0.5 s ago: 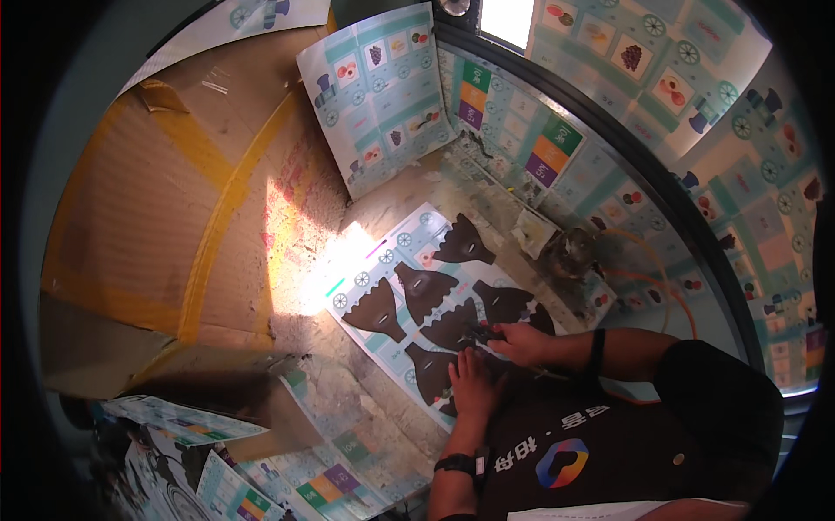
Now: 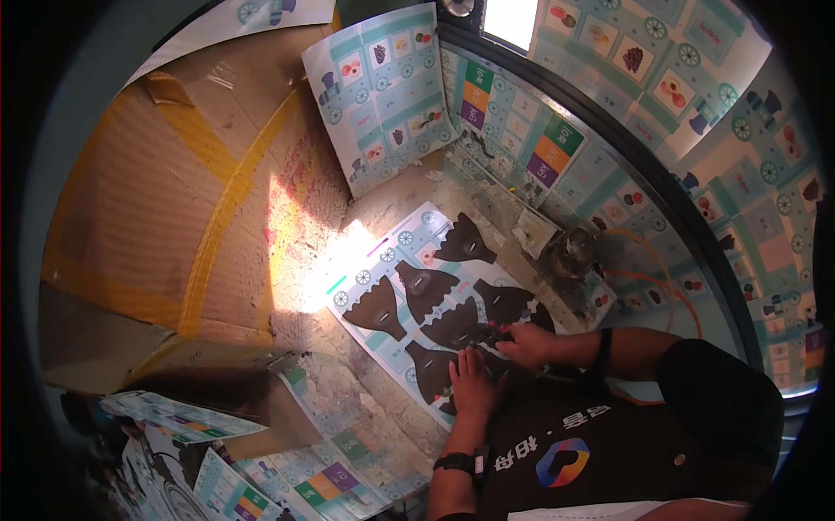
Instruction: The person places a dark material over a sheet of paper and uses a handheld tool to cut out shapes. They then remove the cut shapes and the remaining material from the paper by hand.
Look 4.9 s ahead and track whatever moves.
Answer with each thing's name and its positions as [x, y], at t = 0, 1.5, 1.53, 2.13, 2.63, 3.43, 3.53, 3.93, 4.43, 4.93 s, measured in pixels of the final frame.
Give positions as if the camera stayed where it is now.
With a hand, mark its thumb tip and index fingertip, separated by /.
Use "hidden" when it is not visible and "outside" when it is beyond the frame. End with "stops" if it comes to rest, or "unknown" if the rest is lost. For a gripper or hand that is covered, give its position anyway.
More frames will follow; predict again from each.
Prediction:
small dark handheld tool with air hose: [492, 335] [525, 304] [526, 303] [552, 304] [565, 348] [564, 350] [565, 343] [565, 353] [569, 348] [575, 341]
left hand: [504, 377]/[475, 351] [521, 360]/[506, 328] [520, 360]/[506, 327] [522, 364]/[508, 333] [521, 384]/[512, 353] unknown
right hand: [498, 346]/[495, 335] [524, 315]/[522, 302] [525, 314]/[523, 302] [551, 316]/[548, 306] [567, 359]/[563, 351] [566, 362]/[562, 355] [568, 355]/[565, 349] [567, 366]/[560, 355] [570, 359]/[566, 351] [579, 355]/[572, 343]

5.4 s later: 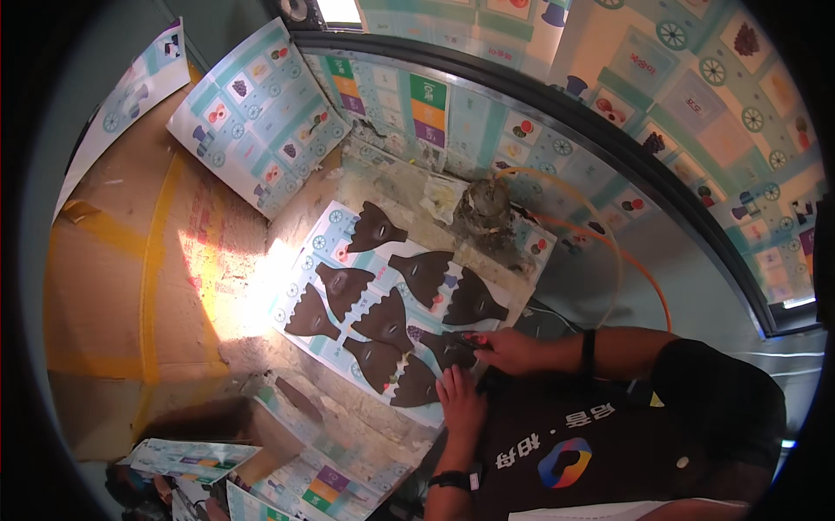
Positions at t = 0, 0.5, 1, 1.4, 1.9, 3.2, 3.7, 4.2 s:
small dark handheld tool with air hose: [471, 343] [481, 342] [477, 341] [486, 349] [454, 381] [472, 359] [540, 289] [547, 277]
left hand: [483, 395]/[464, 370] [480, 389]/[466, 365] [485, 389]/[466, 363] [487, 391]/[467, 367] [478, 412]/[455, 393] [478, 408]/[455, 392] [427, 405]/[415, 405] [416, 409]/[415, 406]
right hand: [478, 356]/[471, 342] [481, 355]/[479, 342] [479, 354]/[479, 340] [489, 363]/[488, 353] [464, 392]/[460, 381] [477, 374]/[472, 358] [543, 304]/[542, 291] [551, 290]/[548, 277]

